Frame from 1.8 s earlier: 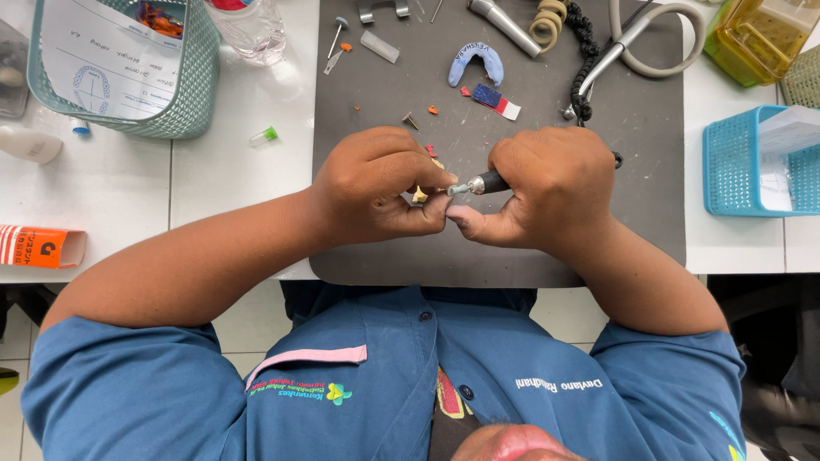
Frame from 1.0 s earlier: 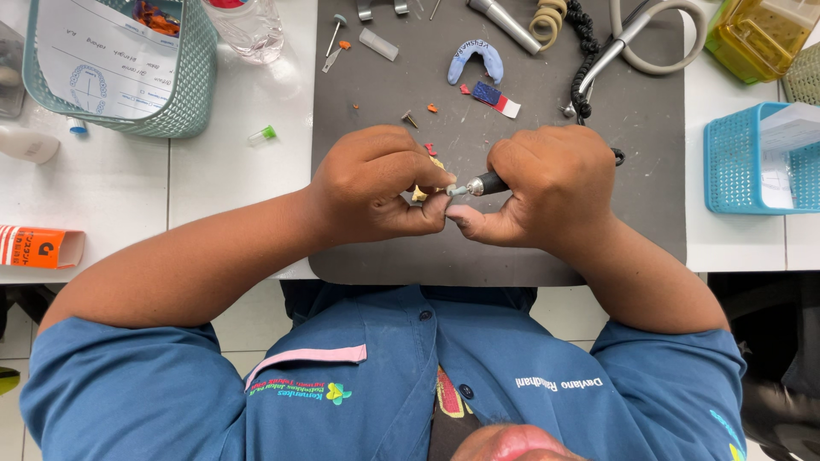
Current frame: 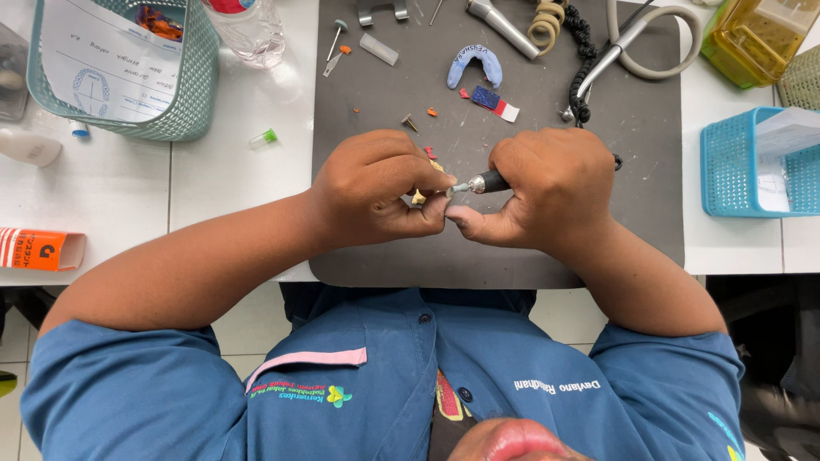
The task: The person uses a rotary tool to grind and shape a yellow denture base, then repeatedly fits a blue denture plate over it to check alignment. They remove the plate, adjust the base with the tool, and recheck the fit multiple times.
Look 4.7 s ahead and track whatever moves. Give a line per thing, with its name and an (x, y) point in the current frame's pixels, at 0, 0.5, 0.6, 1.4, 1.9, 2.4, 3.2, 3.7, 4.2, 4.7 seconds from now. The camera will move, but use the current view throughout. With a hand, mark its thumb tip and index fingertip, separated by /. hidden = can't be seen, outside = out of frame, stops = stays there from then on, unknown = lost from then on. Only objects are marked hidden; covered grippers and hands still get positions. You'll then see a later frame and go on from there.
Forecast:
black rotary handpiece: (495, 181) (496, 178) (500, 174) (511, 189) (511, 218) (493, 218) (505, 212) (513, 205) (496, 187) (493, 192)
small white tooth crown: (450, 192) (451, 189) (446, 181) (442, 175) (449, 181) (442, 189) (449, 183) (442, 184) (444, 198) (442, 197)
left hand: (446, 197)/(443, 185) (445, 192)/(440, 182) (444, 189)/(436, 176) (443, 181)/(436, 171) (441, 192)/(442, 180) (434, 194)/(440, 186) (443, 189)/(443, 181) (436, 195)/(435, 184) (434, 212)/(434, 196) (436, 209)/(427, 194)
right hand: (446, 206)/(512, 183) (447, 205)/(512, 179) (451, 203)/(514, 178) (461, 209)/(504, 177) (461, 188)/(468, 167) (457, 203)/(454, 186) (460, 191)/(465, 174) (462, 202)/(495, 185) (445, 221)/(507, 188) (443, 223)/(504, 192)

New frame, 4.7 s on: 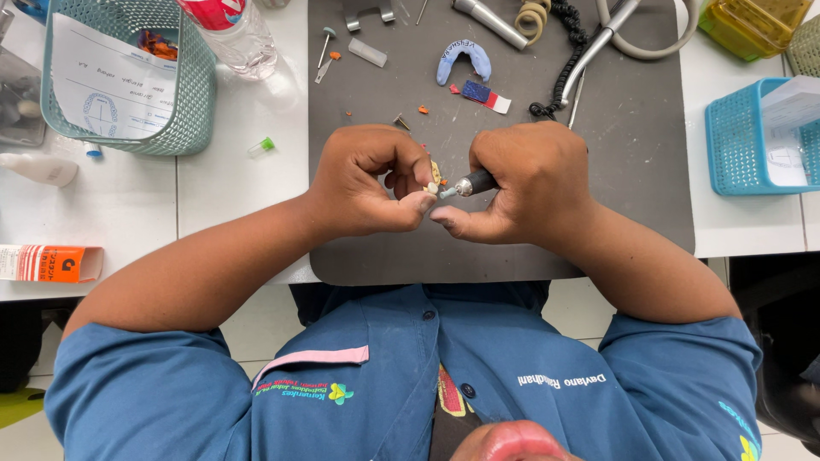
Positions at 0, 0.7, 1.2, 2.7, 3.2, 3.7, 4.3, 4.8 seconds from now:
black rotary handpiece: (482, 181) (480, 183) (477, 187) (476, 184) (476, 184) (476, 185) (475, 184) (486, 163)
right hand: (434, 214)/(493, 179) (431, 218)/(492, 184) (429, 219)/(492, 186) (430, 218)/(492, 184) (431, 219)/(492, 185) (430, 220)/(492, 185) (430, 218)/(492, 184) (451, 189)/(499, 163)

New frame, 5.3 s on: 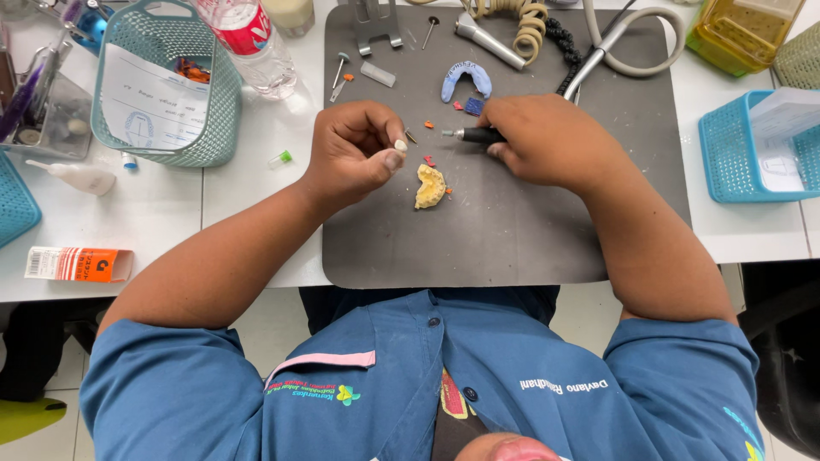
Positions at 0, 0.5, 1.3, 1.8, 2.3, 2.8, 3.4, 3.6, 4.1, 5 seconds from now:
black rotary handpiece: (487, 134) (518, 137) stops
small white tooth crown: (400, 146) (419, 164) (505, 114) (517, 118) (445, 145) (431, 159) hidden hidden hidden hidden
yellow dental model: (430, 187) (430, 187) (429, 191) (422, 187) (418, 156) (419, 170) (425, 197) (426, 206) (417, 205) (422, 158)
left hand: (399, 156)/(395, 147) (413, 175)/(415, 168) (426, 212)/(440, 177) (431, 206)/(436, 181) (431, 173)/(448, 133) (436, 186)/(452, 137) (439, 207)/(469, 140) (432, 209)/(477, 162) (433, 213)/(459, 171) (403, 149)/(442, 110)
right hand: (492, 151)/(488, 127) (448, 183)/(444, 144) (512, 120)/(504, 113) (532, 121)/(515, 120) (450, 153)/(456, 140) (436, 169)/(437, 156) (439, 202)/(439, 181) (437, 209)/(436, 191) (429, 217)/(435, 193) (437, 180)/(450, 135)

